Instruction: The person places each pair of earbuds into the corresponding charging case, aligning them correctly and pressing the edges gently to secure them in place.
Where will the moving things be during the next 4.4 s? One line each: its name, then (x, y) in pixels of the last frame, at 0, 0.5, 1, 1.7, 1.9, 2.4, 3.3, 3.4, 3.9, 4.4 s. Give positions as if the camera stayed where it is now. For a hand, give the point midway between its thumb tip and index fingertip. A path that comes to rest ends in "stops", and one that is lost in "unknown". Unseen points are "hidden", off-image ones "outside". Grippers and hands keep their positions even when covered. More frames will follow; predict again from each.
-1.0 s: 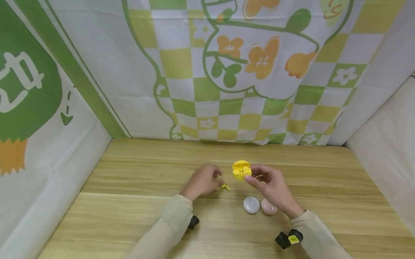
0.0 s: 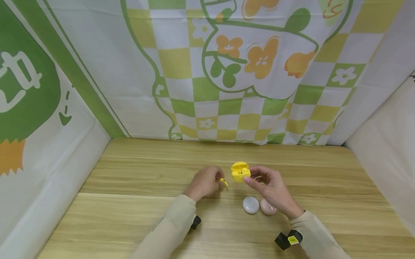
yellow earbud: (224, 182) (224, 164) (230, 165) (235, 168) (235, 168) hidden hidden hidden hidden hidden
left hand: (218, 181) (218, 163) (225, 164) (230, 168) (230, 168) (229, 167) (227, 164) (227, 165) (230, 168) (229, 172)

